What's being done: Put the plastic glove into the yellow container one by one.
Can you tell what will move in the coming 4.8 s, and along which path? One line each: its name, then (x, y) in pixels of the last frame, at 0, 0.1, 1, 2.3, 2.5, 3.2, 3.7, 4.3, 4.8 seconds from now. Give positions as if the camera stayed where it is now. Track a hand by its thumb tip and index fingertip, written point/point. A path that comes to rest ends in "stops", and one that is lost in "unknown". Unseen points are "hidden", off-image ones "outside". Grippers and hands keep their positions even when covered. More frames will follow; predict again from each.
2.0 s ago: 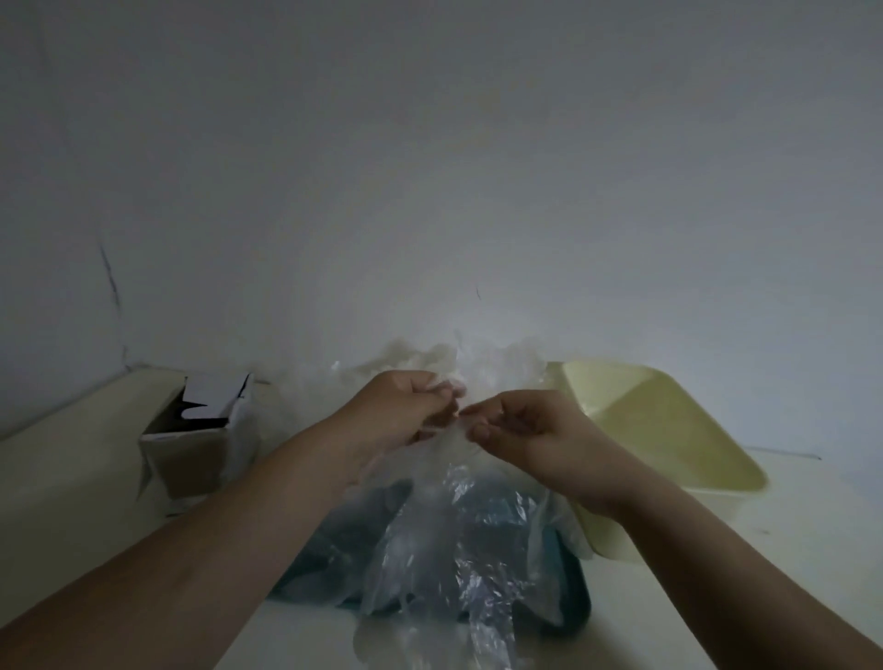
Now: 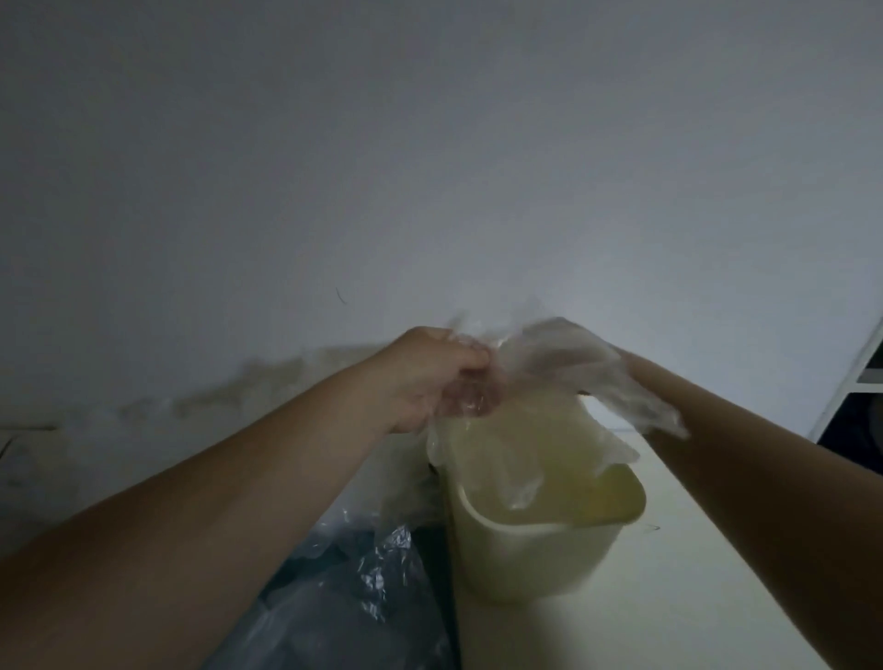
clear plastic glove: (538, 401) (537, 410) (490, 464) hidden hidden hidden hidden hidden hidden
clear plastic glove: hidden hidden hidden (230, 516) (251, 528) (198, 532) (346, 579) (316, 600) (309, 537)
clear plastic glove: (338, 608) (338, 608) (338, 608) (338, 608) (338, 608) (338, 608) outside outside outside
left hand: (490, 364)/(496, 360) (483, 386)/(486, 380) (420, 451)/(420, 458) (162, 384)/(238, 429) (237, 443)/(248, 456) (176, 432)/(200, 445) (306, 632)/(269, 662) (218, 458)/(210, 463) (242, 512)/(264, 415)

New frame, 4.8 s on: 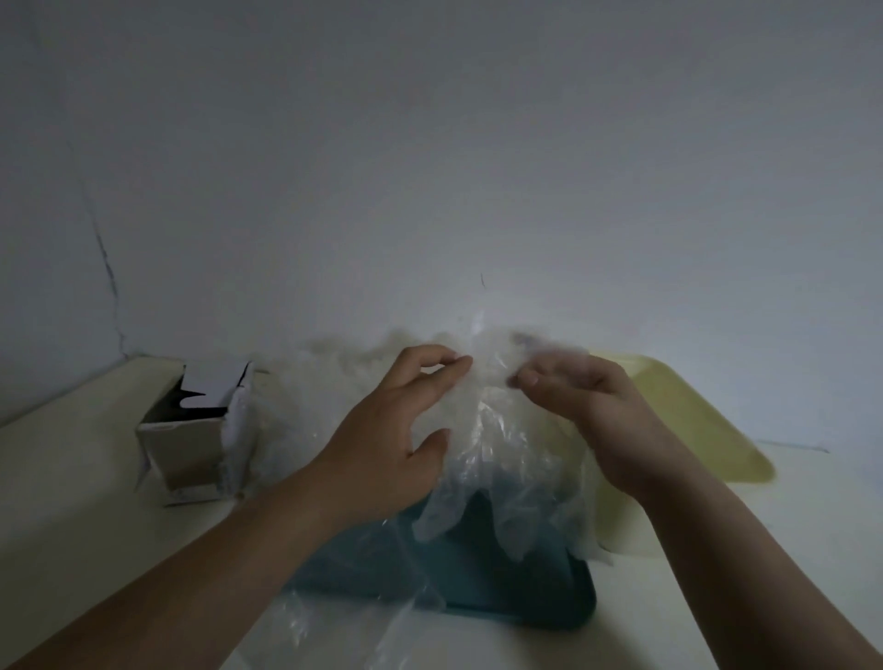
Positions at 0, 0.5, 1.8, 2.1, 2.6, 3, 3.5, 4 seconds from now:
clear plastic glove: (508, 449) (528, 415) (642, 415) (640, 441) (635, 452) hidden hidden hidden
clear plastic glove: (345, 594) (345, 594) (345, 594) (345, 594) (345, 594) (342, 593) (383, 511) (436, 481)
left hand: (448, 428)/(472, 357) (501, 342)/(493, 349) (613, 376)/(626, 367) (618, 373)/(608, 369) (552, 350)/(560, 335) (450, 527)/(427, 509) (405, 484)/(406, 476) (398, 354)/(435, 406)
right hand: (522, 374)/(510, 380) (551, 342)/(530, 350) (706, 327)/(677, 312) (628, 415)/(627, 411) (609, 422)/(591, 390) (456, 474)/(448, 481) (441, 408)/(419, 437) (455, 403)/(460, 412)

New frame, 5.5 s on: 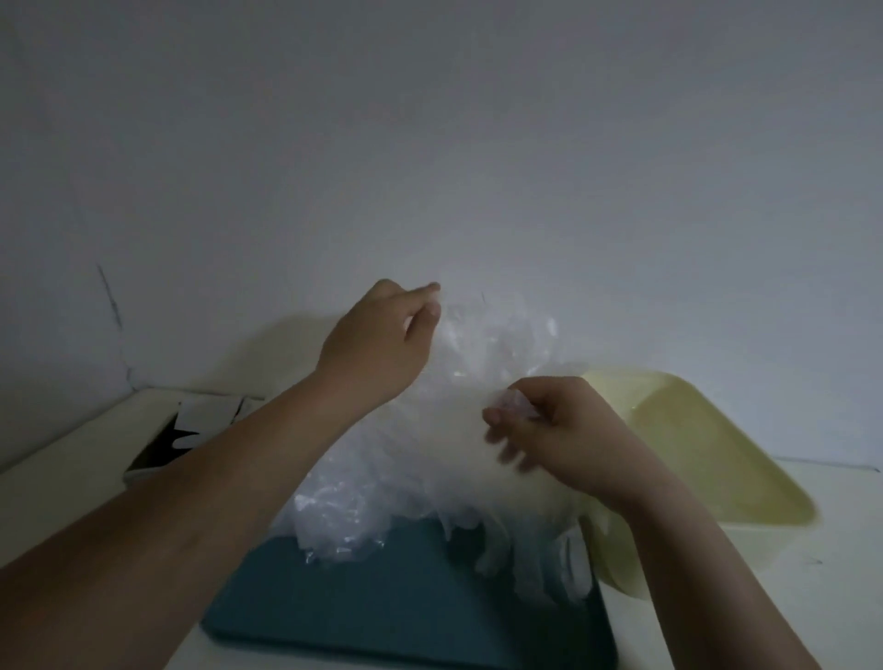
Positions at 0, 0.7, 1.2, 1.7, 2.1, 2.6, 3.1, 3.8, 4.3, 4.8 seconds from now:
clear plastic glove: (490, 428) (432, 447) (460, 460) (493, 465) (505, 490) (582, 463) (522, 501) (557, 444) (566, 395) (657, 405)
left hand: (433, 303)/(442, 290) (342, 303)/(351, 316) (408, 385)/(415, 407) (407, 424)/(398, 437) (483, 391)/(475, 362) (471, 366)/(495, 376) (489, 415)/(495, 390) (504, 364)/(512, 386) (504, 339)/(515, 356) (633, 373)/(637, 361)
right hand: (493, 407)/(496, 427) (452, 425)/(460, 421) (435, 397)/(436, 393) (501, 390)/(498, 401) (480, 421)/(475, 421) (602, 404)/(585, 406) (550, 414)/(538, 422) (590, 373)/(585, 392) (649, 361)/(660, 376) (677, 362)/(666, 353)

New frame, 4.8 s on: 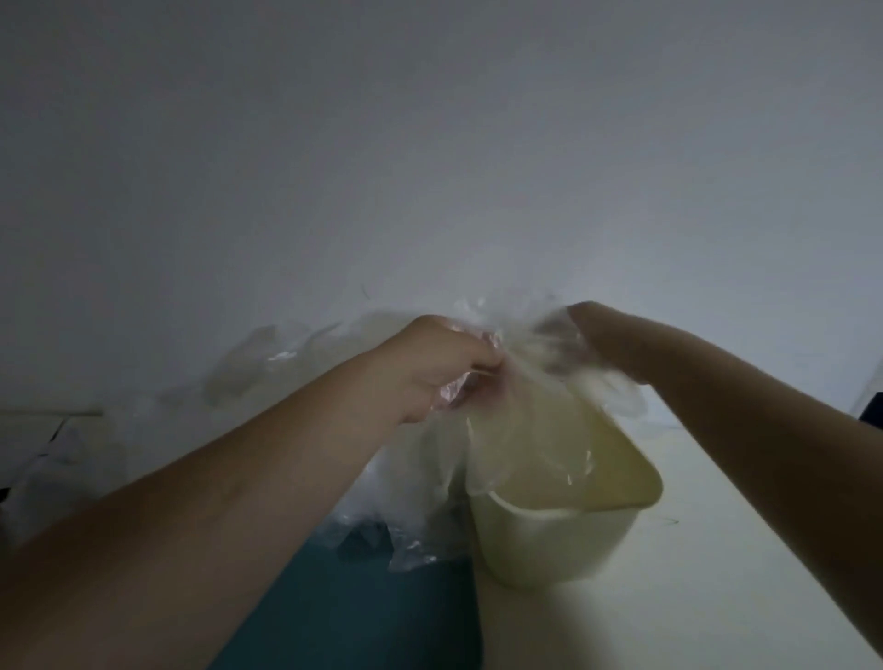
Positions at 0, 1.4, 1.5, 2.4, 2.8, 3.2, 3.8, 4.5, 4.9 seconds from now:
clear plastic glove: hidden hidden hidden (323, 451) (369, 447) (325, 440) (288, 475) (325, 487) (343, 491)
left hand: (502, 362)/(503, 351) (336, 414)/(346, 405) (326, 432)/(335, 400) (297, 430)/(290, 406) (291, 453)/(282, 412) (293, 465)/(280, 466) (243, 403)/(247, 402) (266, 445)/(280, 447) (256, 393)/(250, 401)
right hand: (552, 347)/(545, 338) (351, 444)/(342, 393) (344, 455)/(354, 396) (325, 412)/(318, 424) (378, 357)/(358, 367) (357, 364)/(340, 366) (234, 376)/(272, 301) (339, 407)/(332, 426) (363, 413)/(359, 455)

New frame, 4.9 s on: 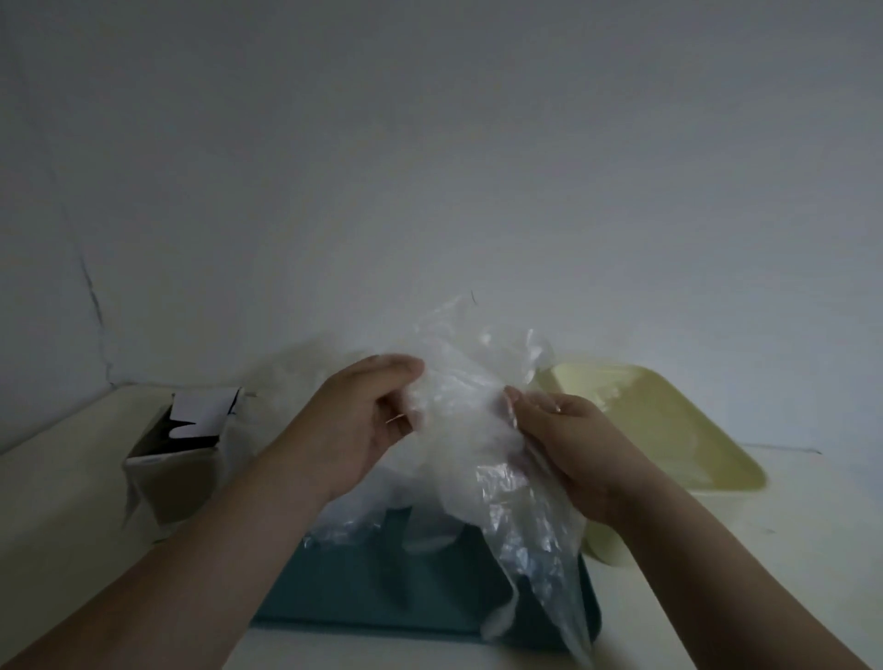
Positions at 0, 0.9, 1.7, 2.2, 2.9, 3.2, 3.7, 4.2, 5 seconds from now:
clear plastic glove: (490, 456) (471, 478) (463, 427) (505, 411) (589, 357) (603, 359) (614, 401) (639, 438) hidden
left hand: (423, 370)/(419, 376) (425, 393)/(414, 374) (350, 399)/(349, 396) (443, 364)/(447, 370) (510, 338)/(506, 342) (532, 337)/(553, 339) (606, 335)/(616, 335) (618, 397)/(621, 383) (506, 530)/(521, 490)
right hand: (507, 393)/(495, 431) (487, 379)/(460, 392) (524, 359)/(496, 368) (551, 328)/(536, 353) (631, 263)/(616, 295) (653, 288)/(632, 318) (632, 376)/(632, 376) (646, 378)/(632, 375) (590, 404)/(556, 389)

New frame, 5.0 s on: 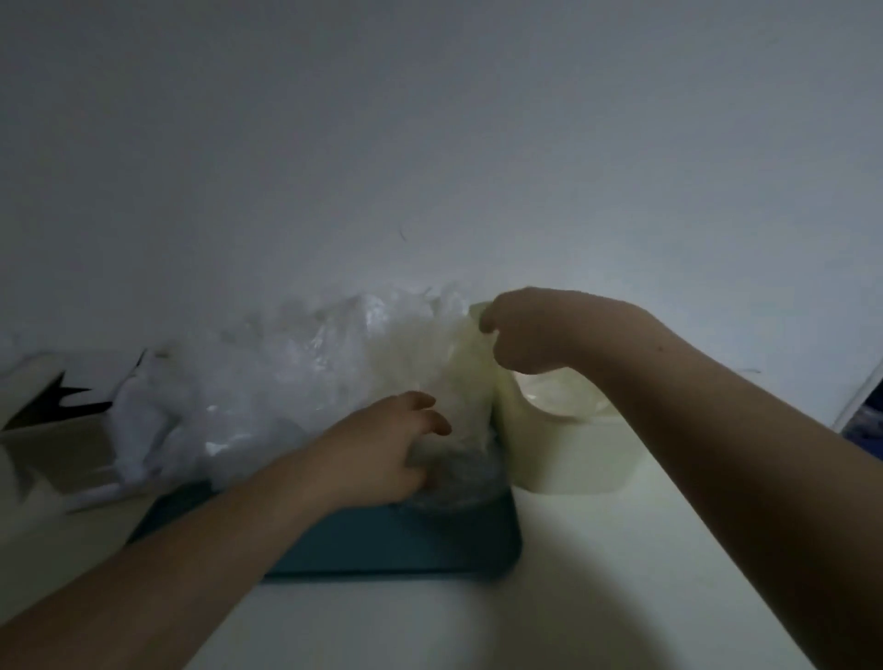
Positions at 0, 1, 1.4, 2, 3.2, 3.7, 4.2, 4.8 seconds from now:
clear plastic glove: (455, 470) (356, 380) (359, 378) (358, 387) (459, 319) (579, 334) (541, 369) hidden
left hand: (431, 472)/(450, 431) (344, 351)/(359, 357) (321, 314)/(355, 351) (332, 337)/(342, 353) (406, 235)/(435, 235) (539, 287)/(539, 280) (517, 283)/(498, 247) (429, 448)/(426, 452)
right hand: (511, 339)/(482, 326) (361, 380)/(365, 334) (391, 338)/(394, 376) (411, 334)/(392, 350) (581, 276)/(583, 296) (642, 242)/(634, 223) (525, 388)/(521, 351) (449, 350)/(427, 310)

